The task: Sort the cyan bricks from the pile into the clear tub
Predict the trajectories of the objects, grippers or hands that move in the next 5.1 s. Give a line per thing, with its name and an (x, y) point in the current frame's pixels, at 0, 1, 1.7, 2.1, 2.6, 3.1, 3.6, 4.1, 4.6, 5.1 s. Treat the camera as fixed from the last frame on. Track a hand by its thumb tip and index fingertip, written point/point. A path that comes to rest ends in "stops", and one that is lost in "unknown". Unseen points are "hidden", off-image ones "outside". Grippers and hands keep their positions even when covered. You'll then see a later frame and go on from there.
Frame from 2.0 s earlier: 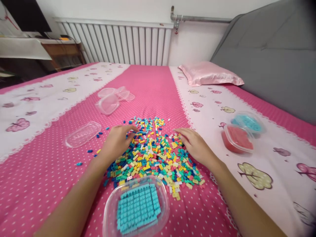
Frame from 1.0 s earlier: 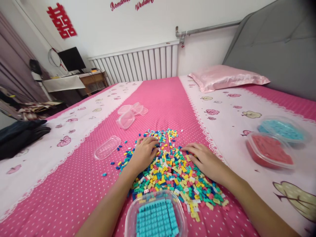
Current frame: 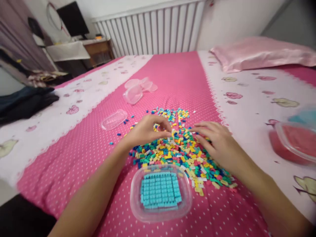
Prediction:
small cyan brick: (194, 134) (156, 181) (152, 184) (152, 185) (152, 185) hidden hidden hidden hidden hidden
left hand: (174, 136)/(171, 134) (165, 140)/(162, 133) (172, 147)/(174, 138) (172, 147)/(173, 139) (171, 147)/(172, 139) (163, 132)/(166, 132) (159, 128)/(163, 129) (156, 122)/(162, 120) (156, 123)/(160, 121) (154, 121)/(158, 120)
right hand: (194, 136)/(187, 133) (165, 178)/(156, 174) (159, 175)/(148, 163) (159, 175)/(149, 165) (156, 175)/(151, 166) (181, 154)/(176, 141) (189, 135)/(185, 128) (176, 127)/(177, 122) unknown

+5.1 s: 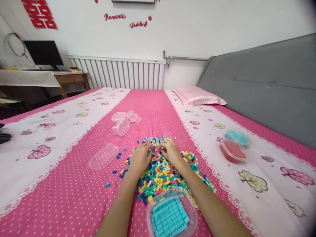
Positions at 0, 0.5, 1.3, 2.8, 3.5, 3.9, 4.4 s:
small cyan brick: hidden hidden (171, 161) hidden (171, 171) (173, 177) hidden
left hand: (151, 151)/(154, 150) (153, 151)/(155, 150) (172, 165)/(169, 162) (178, 169)/(169, 172) (172, 176)/(171, 175) (172, 181)/(171, 180) (169, 172)/(167, 173)
right hand: (156, 151)/(157, 145) (156, 150)/(156, 145) (169, 162)/(173, 160) (172, 166)/(171, 165) (174, 170)/(173, 171) (175, 176)/(176, 178) (183, 199)/(185, 212)

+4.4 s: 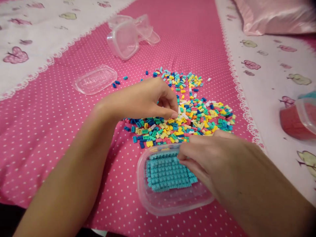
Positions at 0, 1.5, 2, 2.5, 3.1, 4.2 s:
small cyan brick: hidden hidden (209, 123) (193, 133) (190, 132) (185, 140)
left hand: (179, 117)/(174, 119) (177, 118)/(172, 119) (189, 130)/(181, 129) (193, 135)/(186, 133) (189, 136)/(184, 138) (180, 137)/(180, 144)
right hand: (191, 157)/(189, 172) (187, 157)/(182, 168) (209, 127)/(196, 131) (197, 136)/(192, 123) (191, 131)/(193, 135) (196, 135)/(191, 139)

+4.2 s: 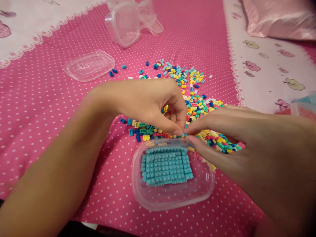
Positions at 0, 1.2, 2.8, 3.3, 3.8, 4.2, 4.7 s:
small cyan brick: (184, 135) (181, 154) hidden hidden hidden hidden hidden
small cyan brick: hidden hidden hidden hidden (196, 148) (175, 157) (149, 168)
left hand: (179, 132)/(178, 139) (176, 126)/(175, 128) (174, 127)/(173, 128) (173, 127)/(171, 129) stops
right hand: (196, 130)/(191, 134) (199, 155)/(192, 163) (193, 155)/(187, 163) unknown

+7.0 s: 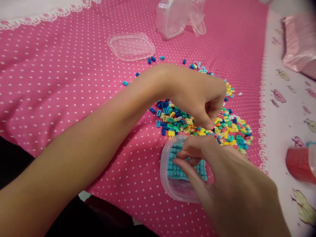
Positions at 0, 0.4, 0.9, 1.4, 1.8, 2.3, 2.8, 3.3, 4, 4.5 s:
left hand: (212, 128)/(200, 128) (214, 129)/(201, 129) (206, 127)/(199, 129) (206, 128)/(200, 129) (205, 127)/(200, 129) (207, 128)/(200, 129) (206, 127)/(200, 128) (206, 126)/(201, 130) (204, 123)/(200, 129) (204, 98)/(206, 103)
right hand: (187, 158)/(181, 152) (185, 157)/(179, 151) (185, 159)/(176, 158) (186, 155)/(172, 160) (189, 151)/(179, 151) (190, 152)/(181, 161) (187, 153)/(176, 156) (185, 153)/(175, 156) (193, 153)/(186, 154) (238, 116)/(233, 109)

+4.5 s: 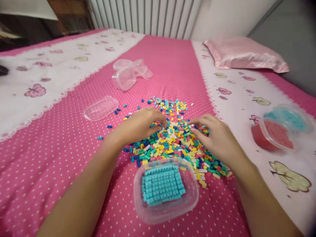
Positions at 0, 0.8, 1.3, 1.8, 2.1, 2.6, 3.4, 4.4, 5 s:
small cyan brick: hidden hidden hidden hidden hidden hidden hidden (177, 137) (159, 185)
left hand: (161, 127)/(166, 129) (160, 128)/(161, 128) (163, 140)/(162, 138) (163, 138)/(159, 134) (162, 128)/(161, 125) (163, 142)/(165, 140) (164, 137)/(165, 135) (170, 136)/(169, 136) (169, 136)/(168, 135)
right hand: (192, 128)/(188, 125) (174, 137)/(167, 128) (179, 136)/(175, 142) (188, 131)/(182, 135) (182, 133)/(172, 136) (173, 139)/(172, 138) (182, 130)/(175, 132) (180, 138)/(179, 140) (168, 183)/(165, 187)

